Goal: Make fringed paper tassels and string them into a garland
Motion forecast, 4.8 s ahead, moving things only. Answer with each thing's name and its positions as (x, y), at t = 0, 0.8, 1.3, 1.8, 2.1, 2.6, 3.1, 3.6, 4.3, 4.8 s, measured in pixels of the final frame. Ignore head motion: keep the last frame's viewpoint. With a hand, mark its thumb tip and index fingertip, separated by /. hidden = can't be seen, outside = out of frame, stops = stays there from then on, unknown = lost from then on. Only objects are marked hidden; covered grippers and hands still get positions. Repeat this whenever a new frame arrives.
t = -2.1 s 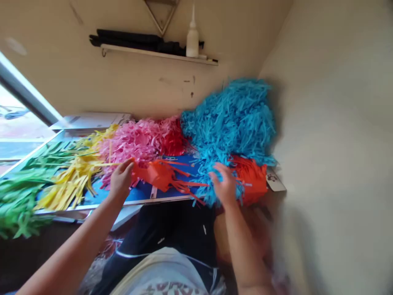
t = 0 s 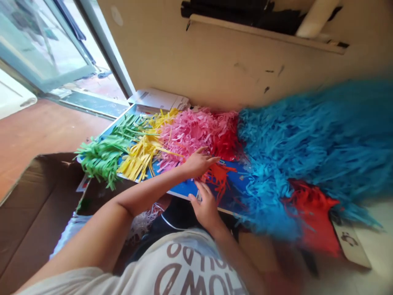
orange fringed paper sheet: (217, 174) (237, 170) (239, 176) (220, 170) (225, 173) (208, 174) (200, 177) (214, 177) (217, 182) (217, 184)
left hand: (209, 166)/(219, 164) (218, 165)/(224, 162) (229, 172)/(238, 169) (212, 165)/(220, 164) (218, 180)/(226, 178) unknown
right hand: (193, 195)/(192, 183) (260, 179)/(267, 176) (220, 163)/(216, 160) (231, 188)/(227, 190) (230, 176)/(230, 171) (224, 189)/(219, 182) (216, 185)/(212, 182) (201, 187)/(200, 175) (231, 211)/(231, 198) (228, 193)/(224, 191)

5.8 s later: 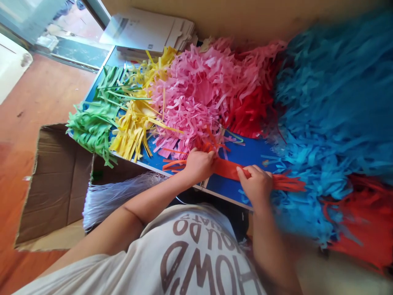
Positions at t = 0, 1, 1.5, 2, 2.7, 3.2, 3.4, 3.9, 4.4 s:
left hand: (216, 159)/(211, 160) (214, 178)/(218, 172) (212, 165)/(215, 165) (213, 158)/(207, 163) (216, 166)/(217, 165) (219, 166)/(220, 163) (219, 163)/(218, 163) (215, 169)/(213, 168) (214, 167)/(211, 167)
right hand: (240, 167)/(243, 175) (233, 178)/(230, 177) (239, 173)/(237, 174) (242, 163)/(247, 174) (230, 179)/(235, 163) (233, 165)/(232, 168) (230, 167)/(231, 165) (243, 181)/(243, 182) (246, 177)/(247, 182)

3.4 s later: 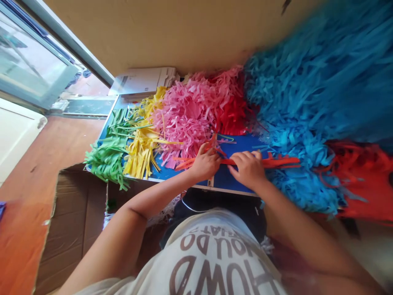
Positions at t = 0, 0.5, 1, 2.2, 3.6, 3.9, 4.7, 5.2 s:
orange fringed paper sheet: (225, 161) (229, 169) (230, 169) (230, 167) (229, 169) (228, 168) (232, 211) (228, 197)
left hand: (219, 161)/(218, 162) (217, 167)/(215, 168) (216, 166)/(214, 167) (225, 170)/(223, 171) (218, 166)/(217, 165) (227, 171)/(225, 171) (235, 185)/(239, 182) (233, 179)/(235, 177)
right hand: (229, 162)/(230, 161) (243, 171)/(244, 173) (245, 167)/(248, 172) (237, 168)/(236, 172) (246, 169)/(247, 172) (236, 169)/(235, 171) (240, 184)/(238, 188) (238, 174)/(238, 173)

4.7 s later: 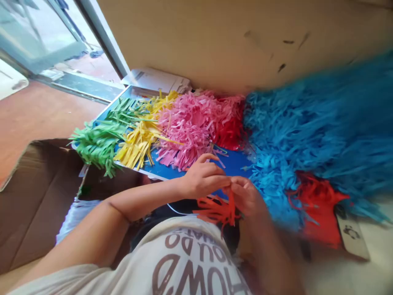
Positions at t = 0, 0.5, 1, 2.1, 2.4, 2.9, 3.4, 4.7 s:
orange fringed paper sheet: (221, 206) (218, 198) (214, 182) (201, 191) (199, 196) (195, 207) (208, 188) (221, 200)
left hand: (228, 184)/(231, 183) (225, 181)/(227, 181) (227, 182)/(223, 180) (219, 169)/(221, 173) (220, 176)/(219, 182) (223, 185)/(222, 187) (220, 186)/(222, 187) (220, 201)/(221, 202)
right hand: (232, 184)/(229, 189) (230, 178)/(229, 180) (229, 176)/(230, 185) (246, 155)/(243, 153) (227, 181)/(226, 179) (226, 187)/(227, 186) (225, 187)/(226, 184) (225, 201)/(221, 199)

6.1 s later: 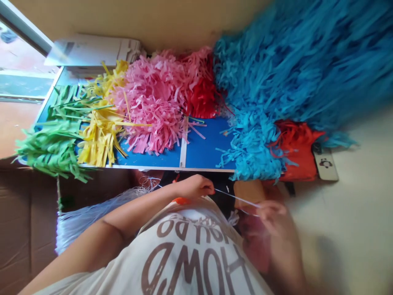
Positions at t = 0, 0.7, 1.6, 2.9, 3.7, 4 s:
orange fringed paper sheet: (181, 200) (178, 182) (187, 185) (177, 179) (176, 173) (184, 185)
white string: (233, 197) (215, 185) (221, 184) (250, 182) (236, 180) (220, 185)
left hand: (214, 192)/(214, 195) (210, 193)/(209, 197) (200, 177)/(203, 177) (205, 187)/(206, 189) (219, 186)/(221, 184) (241, 163)/(244, 165)
right hand: (260, 201)/(260, 204) (226, 180)/(220, 186) (239, 173)/(232, 174) (348, 136)/(336, 145) (251, 145)/(250, 148) (264, 140)/(265, 143)

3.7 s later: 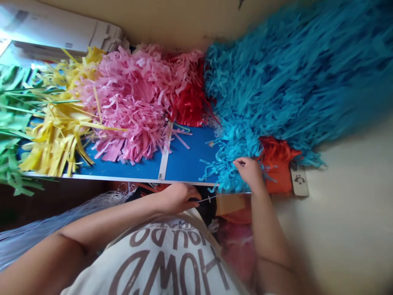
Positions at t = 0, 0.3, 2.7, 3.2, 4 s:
orange fringed paper sheet: (154, 188) (162, 203) stops
white string: (218, 195) (201, 200) stops
blue fringed paper sheet: hidden (238, 173) (182, 144) (170, 150) (182, 157)
left hand: (199, 206)/(202, 203) (223, 184)/(226, 184) (198, 124)/(195, 102) (194, 143)/(192, 117) (157, 173)/(172, 160)
right hand: (235, 161)/(234, 164) (248, 159)/(249, 161) (266, 151)/(269, 151) (203, 168)/(215, 147) (188, 154)/(193, 149)

